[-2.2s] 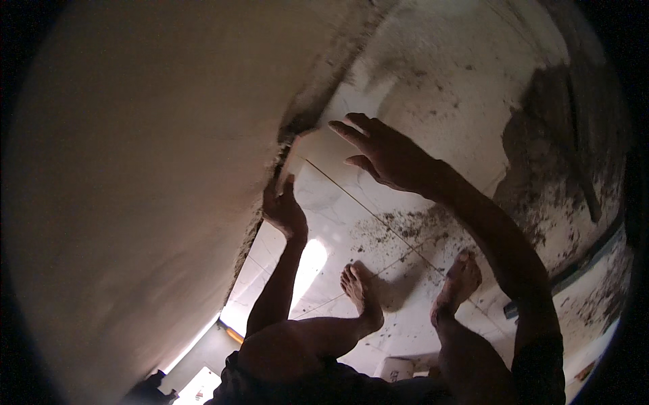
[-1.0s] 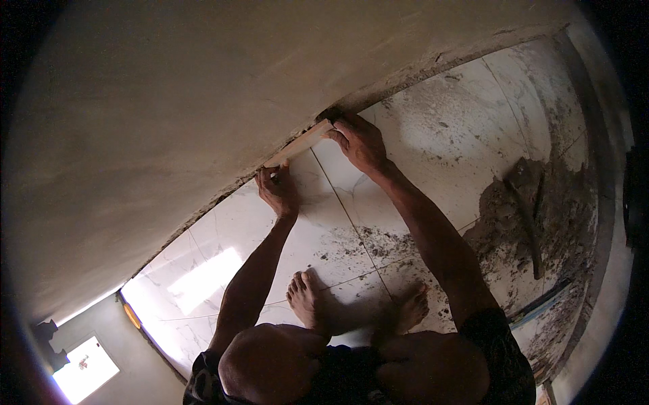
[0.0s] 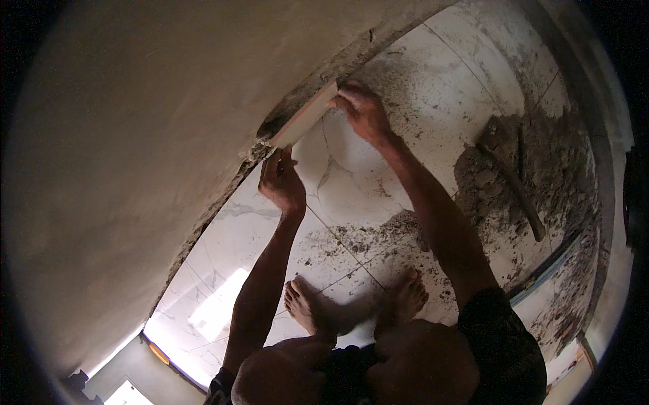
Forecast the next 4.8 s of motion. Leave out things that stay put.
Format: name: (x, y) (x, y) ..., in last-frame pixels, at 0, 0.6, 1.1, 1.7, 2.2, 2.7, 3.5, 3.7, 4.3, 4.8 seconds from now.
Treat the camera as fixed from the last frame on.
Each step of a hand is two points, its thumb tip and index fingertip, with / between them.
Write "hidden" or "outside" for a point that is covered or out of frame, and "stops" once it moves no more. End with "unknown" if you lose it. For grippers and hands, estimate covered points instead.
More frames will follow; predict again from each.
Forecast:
rectangular white skirting tile: (305, 115) (306, 93) (302, 94) (302, 96) (314, 95) (316, 92) (313, 93) (312, 94) (311, 98) (317, 93)
left hand: (286, 151)/(285, 151) (293, 122)/(292, 125) (291, 119)/(293, 126) (289, 124)/(290, 130) (301, 120)/(292, 126) (303, 118)/(299, 126) (302, 127)/(298, 132) (303, 163)/(292, 162) (225, 288)/(227, 275) (346, 316)/(334, 312)
right hand: (336, 100)/(334, 94) (336, 81)/(337, 74) (333, 79)/(334, 70) (332, 81)/(335, 71) (352, 86)/(359, 71) (506, 170)/(520, 159) (330, 94)/(344, 70) (328, 94)/(345, 73) (329, 96)/(349, 79) (338, 99)/(355, 73)

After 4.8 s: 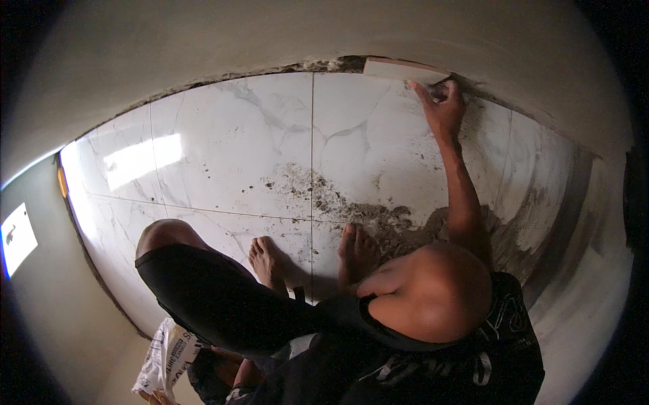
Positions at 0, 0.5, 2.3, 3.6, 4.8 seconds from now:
rectangular white skirting tile: (405, 71) (402, 73) (402, 73) (402, 73) (380, 93)
left hand: (262, 250)/(253, 239) (262, 256)/(253, 246) (268, 251)/(257, 241) (424, 111)/(359, 71) (418, 105)/(338, 86)
right hand: (410, 88)/(436, 83) (437, 148)/(456, 139) (393, 347)/(396, 327) (391, 311)/(409, 286) (460, 247)/(477, 243)

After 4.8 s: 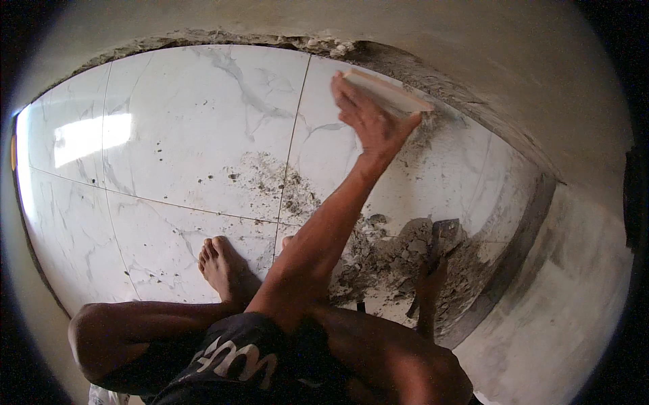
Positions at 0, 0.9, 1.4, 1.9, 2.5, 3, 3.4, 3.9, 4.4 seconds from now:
rectangular white skirting tile: (388, 92) (308, 45) (221, 108) (168, 143) (171, 137) (160, 149) stops
wooden-handled hatchet: (436, 256) (452, 229) (407, 152) (341, 112) (371, 76) (296, 127) (304, 112) (313, 59) (307, 97)
left hand: (416, 114)/(343, 75) (358, 63)/(263, 35) (273, 110)/(191, 102) (214, 127)/(149, 149) (214, 125)/(147, 147) (200, 127)/(140, 164) stops
right hand: (426, 260)/(442, 256) (441, 242)/(443, 239) (404, 169)/(419, 154) (353, 113)/(357, 93) (373, 98)/(384, 83) (308, 112)/(306, 99) (312, 96)/(314, 86) (317, 77)/(326, 61) (310, 82)/(318, 74)

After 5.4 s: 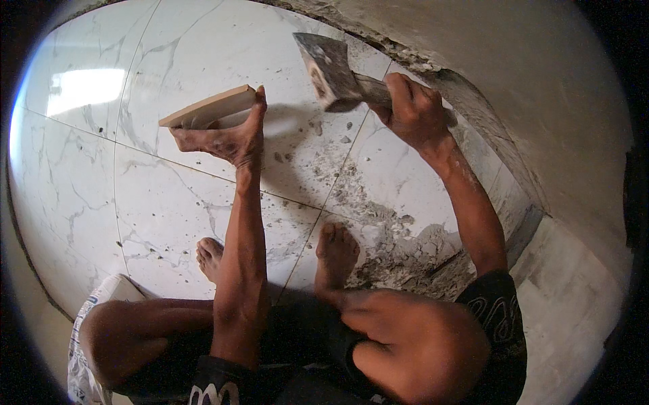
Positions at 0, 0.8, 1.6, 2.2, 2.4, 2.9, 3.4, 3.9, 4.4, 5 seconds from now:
wooden-handled hatchet: (367, 89) (381, 62) (360, 77) (372, 71) (382, 60) (385, 61) (372, 104) (403, 69) (392, 110) (414, 85)
right hand: (377, 83)/(390, 73) (389, 82)/(404, 74) (368, 84)/(384, 73) (381, 83)/(397, 70) (387, 78)/(402, 67) (391, 80)/(407, 72) (394, 94)/(402, 90) (418, 88)/(424, 86) (415, 103)/(420, 97) (429, 101)/(434, 90)

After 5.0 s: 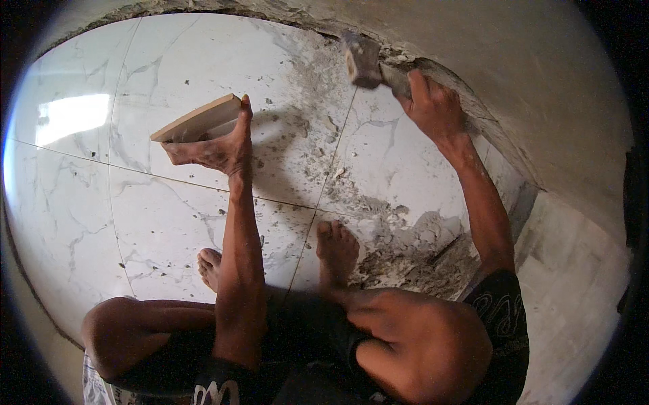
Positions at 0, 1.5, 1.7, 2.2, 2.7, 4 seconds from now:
wooden-handled hatchet: (391, 78) (361, 102) (373, 63) (346, 84) (368, 82) (372, 81)
right hand: (407, 91)/(411, 80) (386, 90)/(389, 82) (388, 86)/(394, 68) (370, 83)/(377, 81) (383, 75)/(389, 68) (389, 82)/(397, 75)

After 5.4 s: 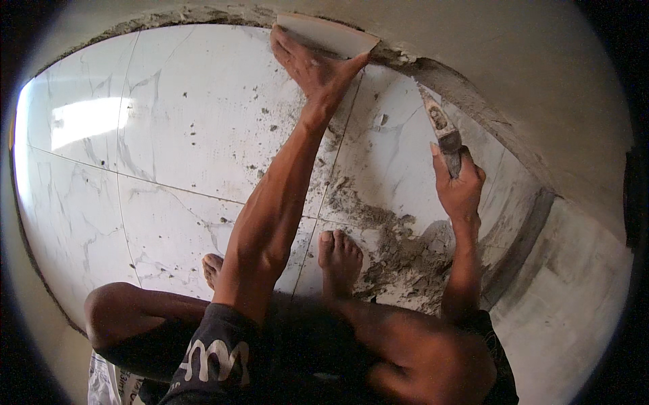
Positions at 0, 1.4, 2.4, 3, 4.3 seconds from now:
rectangular white skirting tile: (328, 36) (328, 50) (281, 29) (275, 29) (270, 34)
wooden-handled hatchet: (449, 145) (458, 148) (465, 149) (447, 148) (412, 124)
left hand: (366, 59)/(285, 22) (370, 81)/(293, 31) (323, 45)/(241, 20) (318, 45)/(229, 25) (313, 55)/(222, 30)
right hand: (433, 156)/(446, 154) (436, 156)/(439, 157) (447, 159)/(443, 167) (423, 163)/(425, 171) (403, 137)/(414, 127)

